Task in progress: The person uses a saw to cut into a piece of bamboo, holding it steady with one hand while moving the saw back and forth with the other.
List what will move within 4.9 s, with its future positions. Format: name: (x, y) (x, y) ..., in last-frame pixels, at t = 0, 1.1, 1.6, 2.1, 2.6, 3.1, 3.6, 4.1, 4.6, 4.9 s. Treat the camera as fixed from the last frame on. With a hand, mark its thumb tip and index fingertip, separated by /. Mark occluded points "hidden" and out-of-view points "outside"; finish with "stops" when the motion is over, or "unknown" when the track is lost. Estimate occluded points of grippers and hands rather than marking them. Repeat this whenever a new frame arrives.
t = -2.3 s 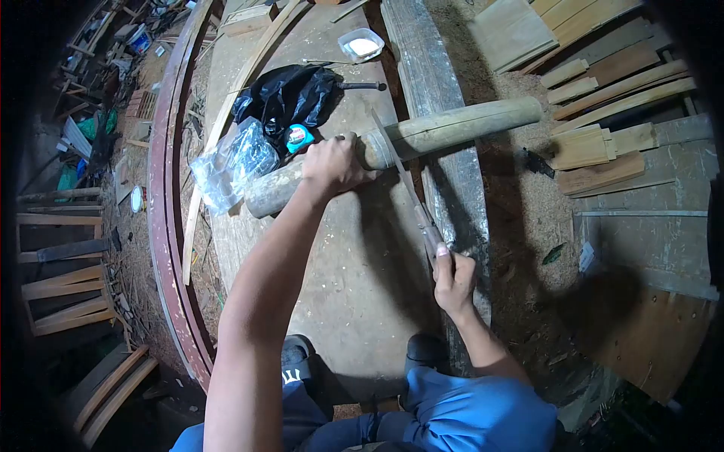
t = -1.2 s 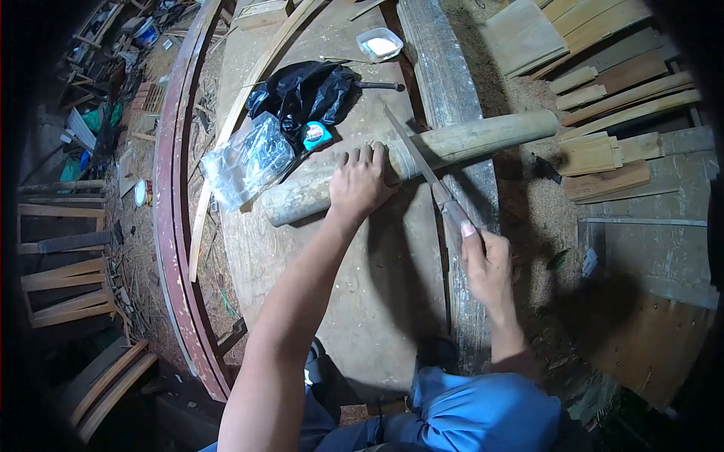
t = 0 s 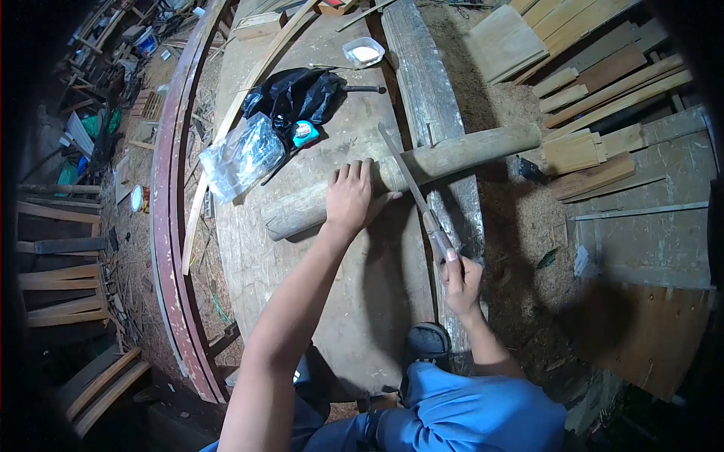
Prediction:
thick bamboo pole: (405, 171) (406, 167) (404, 167) (398, 137) stops
hand saw: (423, 208) (414, 186) (408, 174) (417, 172) (411, 157) (407, 151) (411, 159) (419, 179) (422, 180) (410, 154)
left hand: (391, 189)/(366, 158) (388, 188)/(368, 156) (388, 188)/(368, 159) (387, 161)/(366, 128) stops
right hand: (450, 250)/(448, 277) (438, 221)/(441, 253) (425, 201)/(428, 234) (440, 211)/(440, 240) (434, 190)/(439, 224) (427, 175)/(431, 210) (429, 187)/(432, 222) (440, 218)/(444, 252) (445, 214)/(446, 252) (429, 179)/(434, 213)

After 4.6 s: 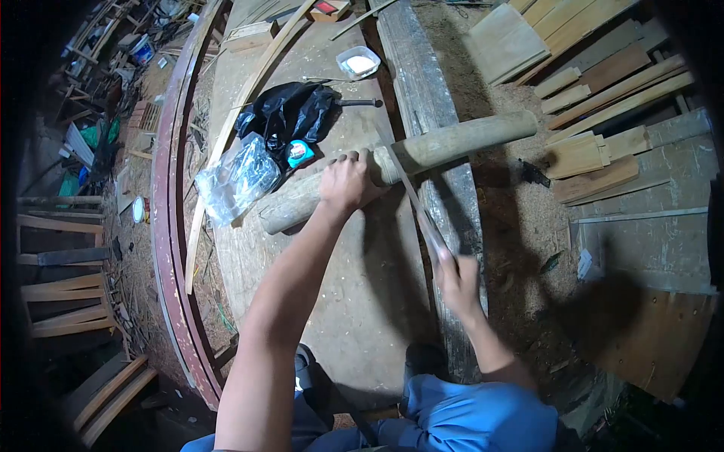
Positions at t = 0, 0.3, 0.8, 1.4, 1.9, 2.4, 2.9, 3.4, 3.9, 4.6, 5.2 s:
hand saw: (419, 208) (407, 179) (407, 180) (417, 215) (419, 219) (424, 224) (419, 206) (409, 181) (407, 177) (421, 213) (400, 176)
right hand: (442, 244)/(444, 279) (426, 206)/(432, 240) (426, 209)/(432, 244) (436, 256)/(436, 286) (440, 260)/(437, 289) (443, 263)/(442, 293) (446, 238)/(446, 278) (434, 202)/(443, 244) (429, 207)/(433, 233) (446, 251)/(450, 278) (412, 198)/(423, 224)

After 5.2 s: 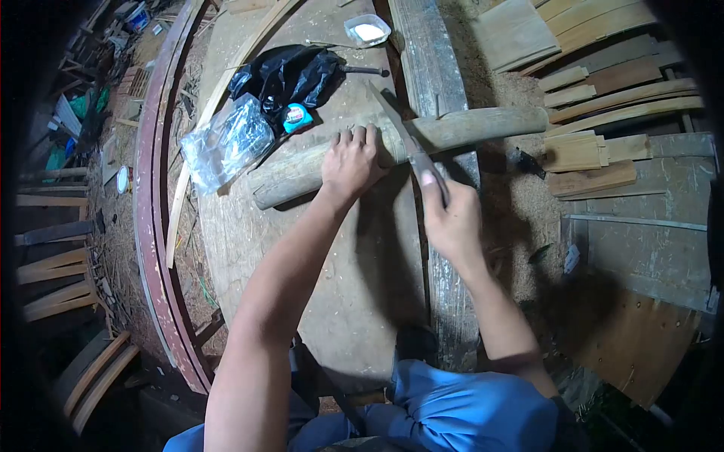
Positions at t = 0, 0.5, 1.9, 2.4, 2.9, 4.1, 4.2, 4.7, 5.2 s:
thick bamboo pole: (399, 142) (401, 143) (402, 142) (398, 142) (403, 144) (412, 155) (413, 155) (404, 140) (399, 119)
hand saw: (412, 147) (413, 147) (434, 181) (426, 179) (431, 187) (443, 209) (443, 210) (450, 203) (451, 195)
left hand: (384, 165)/(371, 126) (383, 165)/(368, 127) (394, 166)/(370, 130) (394, 165)/(369, 128) (394, 165)/(373, 122) (389, 180)/(381, 139) (380, 183)/(370, 141) (359, 168)/(336, 132) (355, 153)/(333, 113)
right hand: (425, 171)/(432, 201) (427, 171)/(433, 200) (461, 216)/(459, 190) (449, 220)/(449, 188) (449, 225)/(450, 197) (461, 282)/(466, 259) (461, 281)/(467, 258) (467, 270)/(471, 249) (468, 261)/(472, 241)

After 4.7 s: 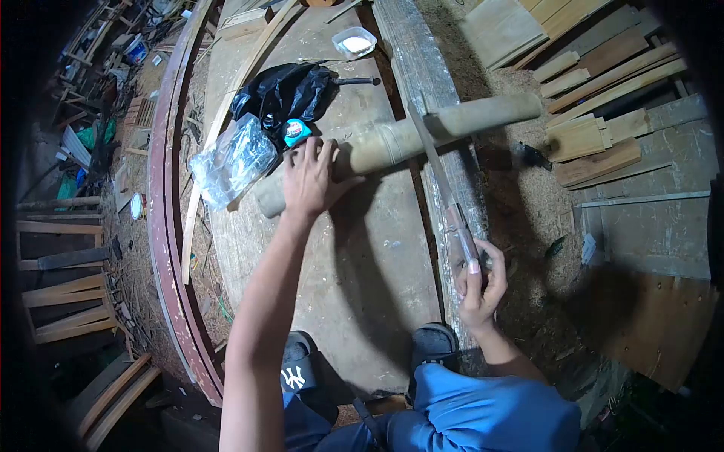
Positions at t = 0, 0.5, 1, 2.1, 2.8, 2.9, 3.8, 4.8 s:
thick bamboo pole: (398, 141) (392, 123) (403, 154) (409, 134) (406, 127) (408, 129) (391, 132) (390, 143)
hand saw: (447, 195) (448, 188) (439, 198) (430, 191) (431, 188) (434, 186) (428, 181) (413, 195)
left hand: (357, 172)/(333, 140) (354, 160)/(329, 124) (358, 179)/(346, 143) (372, 178)/(346, 147) (378, 167)/(361, 126) (376, 168)/(364, 121) (352, 167)/(342, 126) (376, 170)/(349, 133)
right hand: (471, 260)/(474, 239) (471, 251)/(475, 231) (466, 262)/(469, 238) (452, 252)/(457, 225) (453, 250)/(456, 225) (456, 249)/(460, 224) (458, 239)/(458, 217) (438, 248)/(439, 221)

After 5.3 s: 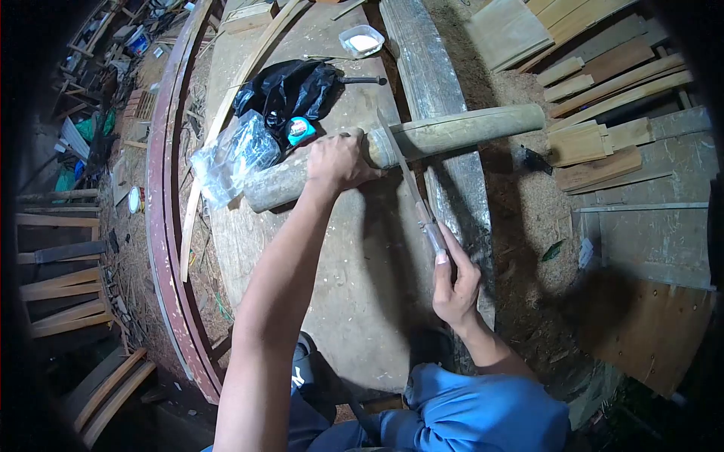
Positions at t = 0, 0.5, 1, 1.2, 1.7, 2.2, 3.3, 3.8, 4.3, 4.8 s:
hand saw: (417, 198) (415, 196) (413, 185) (412, 179) (410, 184) (413, 196) (406, 186) (412, 199) (416, 199) (413, 183)
left hand: (382, 173)/(354, 142) (380, 167)/(352, 136) (374, 161)/(359, 127) (375, 161)/(357, 127) (380, 167)/(358, 130) (379, 166)/(356, 137) (379, 165)/(356, 136) (379, 166)/(357, 136) (376, 165)/(351, 136) (378, 159)/(352, 131)
right hand: (441, 252)/(443, 220) (437, 246)/(439, 216) (439, 238)/(439, 210) (436, 232)/(436, 204) (434, 233)/(433, 206) (436, 247)/(436, 219) (431, 242)/(433, 214) (434, 253)/(433, 227) (439, 251)/(437, 229) (442, 235)/(441, 211)

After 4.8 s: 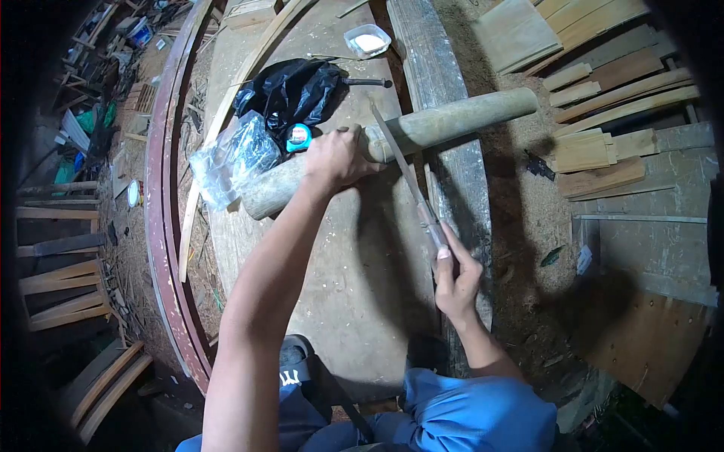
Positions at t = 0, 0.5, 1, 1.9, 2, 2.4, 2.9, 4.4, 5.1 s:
thick bamboo pole: (390, 140) (389, 147) (391, 155) (386, 147) (388, 148) (389, 147) (392, 149) (409, 172) (410, 180)
hand saw: (416, 194) (418, 213) (420, 227) (410, 192) (405, 179) (411, 196) (407, 181) (417, 191) (428, 216)
left hand: (381, 166)/(355, 136) (379, 172)/(358, 135) (379, 177)/(361, 140) (373, 174)/(355, 139) (374, 174)/(356, 137) (373, 176)/(352, 143) (381, 177)/(360, 143) (386, 199)/(374, 158) (385, 205)/(376, 165)
right hand: (444, 249)/(444, 223) (437, 269)/(439, 241) (440, 281)/(443, 253) (433, 242)/(434, 216) (430, 230)/(429, 205) (436, 248)/(436, 222) (432, 228)/(432, 204) (450, 229)/(449, 235) (459, 272)/(465, 264)

